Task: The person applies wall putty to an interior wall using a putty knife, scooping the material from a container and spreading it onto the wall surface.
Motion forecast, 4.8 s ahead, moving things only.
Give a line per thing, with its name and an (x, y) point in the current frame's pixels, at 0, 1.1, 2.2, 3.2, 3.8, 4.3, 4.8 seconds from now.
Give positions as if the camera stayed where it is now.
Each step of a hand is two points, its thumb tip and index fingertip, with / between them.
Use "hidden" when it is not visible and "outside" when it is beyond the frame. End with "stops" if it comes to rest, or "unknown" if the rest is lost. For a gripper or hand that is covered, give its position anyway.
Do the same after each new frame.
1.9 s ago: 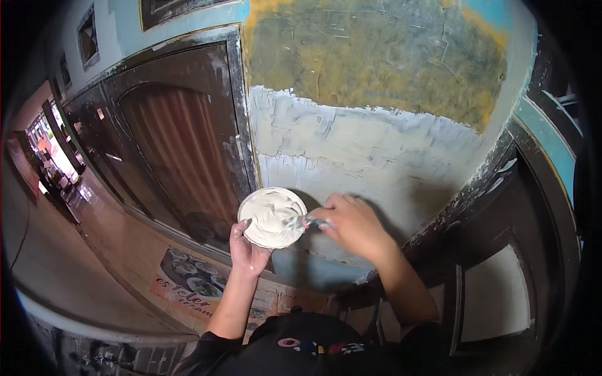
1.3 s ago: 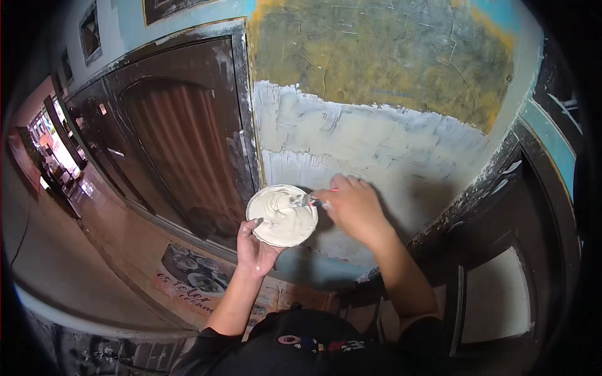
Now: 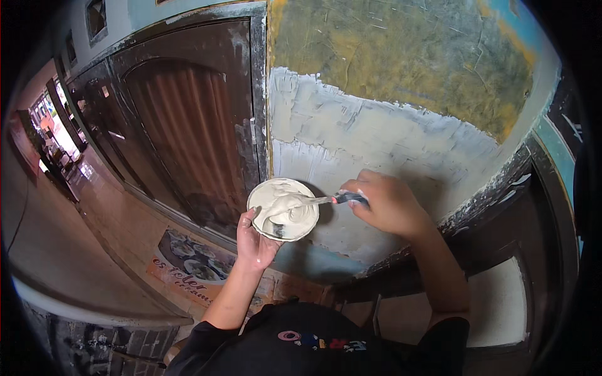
round white putty container: (283, 210) (284, 218) (282, 217) (291, 223) (295, 225) (290, 225) (292, 219)
putty knife with red and black handle: (331, 199) (321, 188) (327, 189) (322, 217) (340, 218) (360, 210) (359, 217)
left hand: (253, 208)/(276, 195) (256, 225)/(276, 212) (250, 214)/(274, 201) (261, 218)/(284, 210) (263, 222)/(286, 211) (257, 222)/(281, 210) (258, 215)/(282, 203)
right hand: (357, 205)/(349, 193) (344, 194)/(332, 183) (339, 206)/(338, 187) (329, 232)/(331, 219) (356, 216)/(351, 225) (374, 213)/(368, 221) (374, 225)/(370, 219)

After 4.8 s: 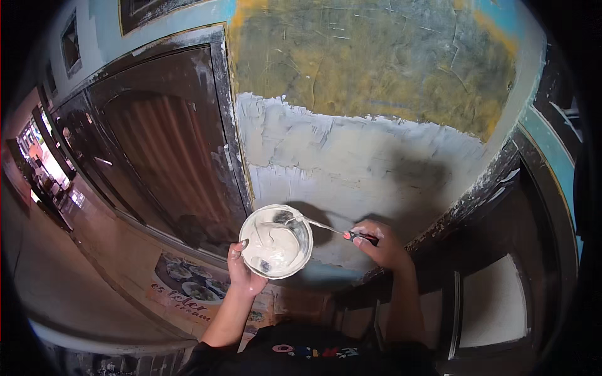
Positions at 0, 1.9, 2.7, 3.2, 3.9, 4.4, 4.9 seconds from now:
round white putty container: (276, 242) (286, 227) (275, 241) (280, 245) (271, 253) (268, 254) (283, 257)
putty knife with red and black handle: (342, 233) (501, 65) (515, 43) (524, 56) (533, 40) (533, 50) (497, 127)
left hand: (241, 242)/(264, 227) (256, 232)/(271, 211) (253, 248)/(255, 226) (249, 246)/(270, 227) (253, 267)/(248, 242) (240, 256)/(258, 238) (256, 261)/(271, 241)
right hand: (358, 239)/(354, 233) (488, 92)/(503, 75) (509, 64)/(519, 53) (517, 82)/(528, 70) (528, 57)/(534, 46) (526, 74)/(537, 64) (485, 143)/(504, 130)

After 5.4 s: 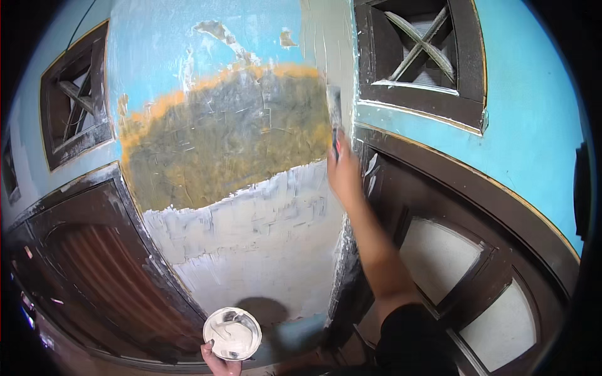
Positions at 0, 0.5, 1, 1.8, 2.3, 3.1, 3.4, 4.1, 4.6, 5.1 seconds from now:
round white putty container: (232, 334) (232, 334) (233, 334) (230, 332) (231, 334) (229, 332) (233, 327) (235, 325) (244, 310) (241, 302)
putty knife with red and black handle: (336, 125) (327, 17) (338, 113) (341, 70) (350, 128) (334, 157) (342, 131) (339, 132) (313, 229) (296, 263)
left hand: (209, 342)/(218, 325) (207, 345)/(215, 325) (222, 348)/(217, 329) (208, 341)/(218, 325) (208, 342)/(218, 325) (206, 339)/(212, 325) (207, 334)/(217, 318) (211, 333)/(220, 316) (219, 318)/(230, 299) (214, 313)/(228, 293)
right hand: (331, 151)/(341, 130) (325, 35)/(334, 23) (334, 131)/(346, 112) (343, 90)/(352, 74) (345, 151)/(356, 134) (332, 179)/(341, 161) (336, 160)/(346, 140) (333, 163)/(343, 144) (327, 247)/(309, 245) (311, 267)/(306, 256)

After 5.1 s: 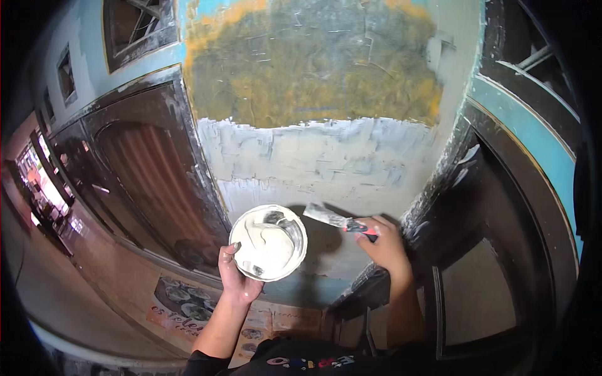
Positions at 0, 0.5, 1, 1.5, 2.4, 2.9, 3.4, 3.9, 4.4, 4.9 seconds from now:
round white putty container: (268, 243) (255, 248) (259, 267) (251, 247) (257, 245) (259, 246) (267, 247) (265, 250) (268, 253) (278, 255)
putty knife with red and black handle: (345, 224) (310, 228) (276, 229) (292, 236) (374, 183) (434, 120) (434, 134) (421, 129) (434, 146) (429, 138)
left hand: (234, 244)/(259, 228) (226, 254)/(246, 239) (231, 260)/(252, 256) (221, 243)/(245, 233) (227, 241)/(250, 229) (231, 245)/(252, 231) (240, 244)/(260, 232) (240, 248)/(258, 234) (240, 252)/(260, 238) (251, 252)/(271, 240)
right hand: (358, 235)/(358, 220) (329, 239)/(327, 223) (300, 239)/(295, 221) (294, 253)/(304, 242) (372, 203)/(367, 188) (422, 150)/(441, 132) (421, 167)/(440, 149) (412, 168)/(429, 147) (417, 180)/(436, 162) (414, 175)/(433, 156)

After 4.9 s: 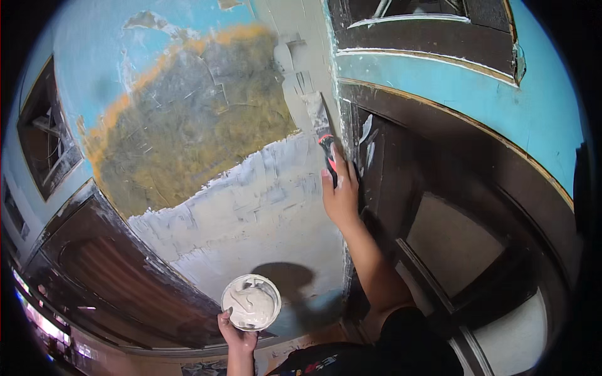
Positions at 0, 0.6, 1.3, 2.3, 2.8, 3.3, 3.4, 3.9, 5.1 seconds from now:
round white putty container: (251, 303) (254, 302) (253, 306) (243, 307) (235, 310) (236, 310) (233, 314) (233, 310) (217, 280)
putty knife with red and black handle: (324, 136) (327, 158) (334, 207) outside (324, 151) (331, 162) (340, 188) (328, 191) (264, 260)
left hand: (226, 312)/(239, 294) (228, 312)/(241, 294) (229, 314)/(241, 296) (217, 314)/(230, 297) (212, 316)/(225, 299) (209, 319)/(222, 302) (208, 318)/(222, 302) (209, 317)/(223, 300) (192, 292)/(202, 276)
right hand: (326, 176)/(334, 150) (328, 194)/(335, 170) (328, 229)/(338, 211) (293, 20)/outside (330, 175)/(335, 150) (328, 187)/(336, 162) (336, 204)/(345, 180) (331, 214)/(336, 194) (284, 268)/(274, 252)

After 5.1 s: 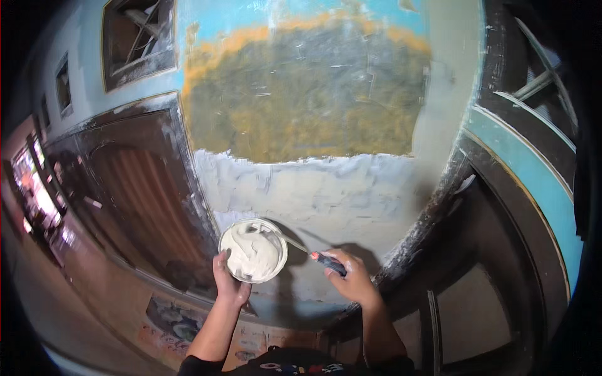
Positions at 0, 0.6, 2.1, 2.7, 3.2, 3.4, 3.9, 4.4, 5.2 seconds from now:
round white putty container: (253, 251) (244, 256) (246, 279) (251, 291) (242, 280) (248, 279) (241, 272) (237, 266) (227, 272)
putty knife with red and black handle: (312, 255) (299, 246) (284, 244) (265, 260) (280, 259) (265, 273) (258, 272) (253, 272) (269, 272)
left hand: (222, 251)/(239, 239) (214, 252)/(232, 244) (212, 266)/(234, 265) (222, 274)/(243, 273) (213, 269)/(233, 263) (215, 270)/(232, 264) (209, 267)/(227, 260) (210, 269)/(225, 263) (199, 273)/(215, 268)
right hand: (328, 271)/(326, 252) (327, 252)/(312, 240) (306, 248)/(294, 235) (291, 255)/(275, 249) (299, 252)/(290, 244) (282, 272)/(276, 262) (274, 280)/(266, 267) (269, 284)/(264, 273) (292, 280)/(282, 268)

